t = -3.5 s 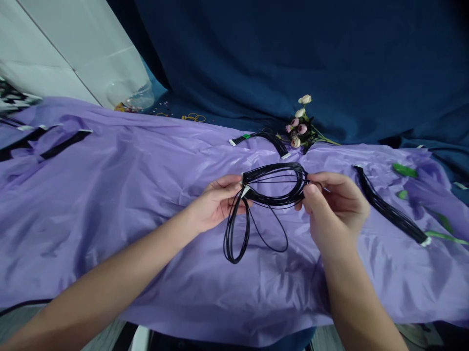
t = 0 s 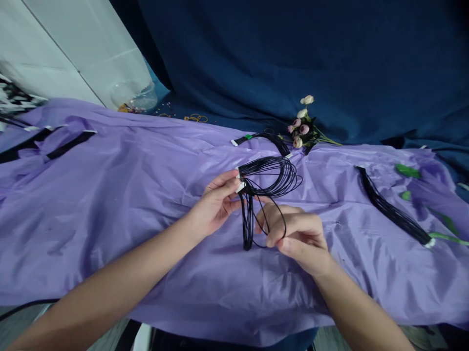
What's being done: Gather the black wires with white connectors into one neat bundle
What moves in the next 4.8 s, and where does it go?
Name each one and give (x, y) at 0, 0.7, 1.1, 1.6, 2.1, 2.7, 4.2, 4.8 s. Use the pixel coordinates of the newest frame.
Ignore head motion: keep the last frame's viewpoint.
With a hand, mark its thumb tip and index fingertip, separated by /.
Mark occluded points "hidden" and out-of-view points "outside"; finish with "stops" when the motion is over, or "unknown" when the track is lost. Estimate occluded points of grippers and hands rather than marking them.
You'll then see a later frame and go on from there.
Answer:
black wire harness with white connectors: (264, 187) (251, 174) (267, 185) (275, 163) (260, 169) (244, 173) (262, 263) (264, 265)
left hand: (240, 182)/(237, 173) (228, 172)/(221, 167) (240, 183)/(229, 176) (232, 174)/(229, 163) (206, 161)/(208, 156) (192, 156)/(197, 155) (256, 206)/(257, 194) (255, 206)/(258, 190)
right hand: (277, 248)/(269, 252) (288, 200)/(295, 175) (250, 200)/(250, 184) (285, 185)/(276, 180) (318, 177)/(312, 172) (292, 190)/(289, 186) (250, 209)/(258, 215) (255, 205)/(257, 213)

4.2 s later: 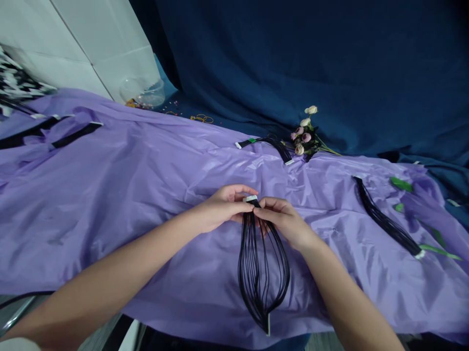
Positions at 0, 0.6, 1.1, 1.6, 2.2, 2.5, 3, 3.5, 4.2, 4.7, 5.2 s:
black wire harness with white connectors: (262, 263) (265, 265) (261, 261) (257, 262) (265, 250) (259, 216) (254, 201) (269, 194) (261, 183) (274, 189) (280, 190)
left hand: (258, 207)/(259, 196) (258, 207)/(261, 192) (256, 204)/(262, 195) (253, 204)/(258, 195) (272, 233)/(265, 233) (253, 181)/(249, 195) (233, 166)/(235, 177) (221, 164)/(226, 181) (251, 179)/(254, 171) (263, 222)/(257, 218) (264, 224)/(259, 218)
right hand: (254, 210)/(260, 216) (258, 206)/(260, 215) (261, 203)/(261, 212) (258, 202)/(263, 216) (270, 187)/(278, 197) (272, 209)/(271, 213) (251, 245)/(252, 237) (262, 264)/(262, 271) (251, 231)/(255, 226) (260, 216)/(263, 206) (265, 216)/(269, 207)

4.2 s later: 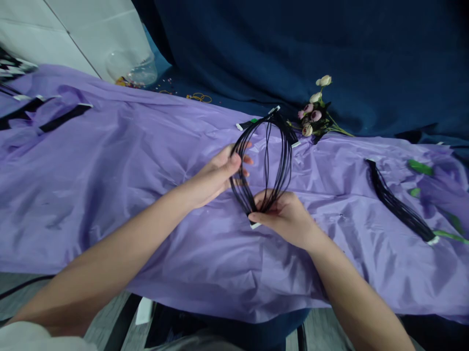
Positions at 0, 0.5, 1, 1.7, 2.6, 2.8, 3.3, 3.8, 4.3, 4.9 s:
black wire harness with white connectors: (262, 166) (277, 172) (283, 172) (274, 173) (274, 173) (275, 173) (279, 172) (294, 167) (302, 183) (286, 174)
left hand: (249, 160)/(254, 153) (263, 208)/(257, 203) (265, 210)/(259, 203) (265, 207)/(265, 198) (264, 200)/(264, 195) (263, 200)/(264, 195) (263, 200)/(264, 196) (261, 201)/(262, 200) (269, 228)/(270, 216) (244, 186)/(243, 186)
right hand: (250, 216)/(255, 212) (261, 201)/(264, 191) (265, 201)/(270, 192) (261, 205)/(263, 191) (260, 204)/(259, 198) (260, 203)/(257, 199) (259, 202)/(257, 202) (270, 202)/(274, 200) (323, 180)/(307, 206) (321, 179)/(315, 180)

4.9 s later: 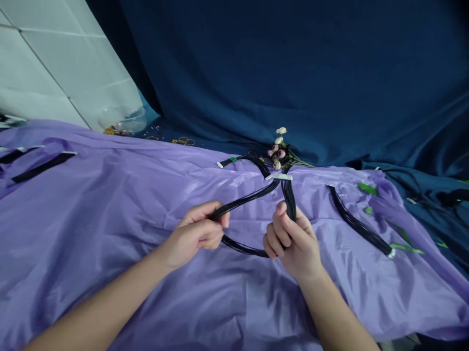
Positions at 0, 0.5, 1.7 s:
left hand: (223, 226)/(222, 226) (213, 218)/(212, 216) (229, 219)/(237, 227)
right hand: (282, 215)/(278, 216) (291, 212)/(288, 214) (273, 212)/(267, 198)

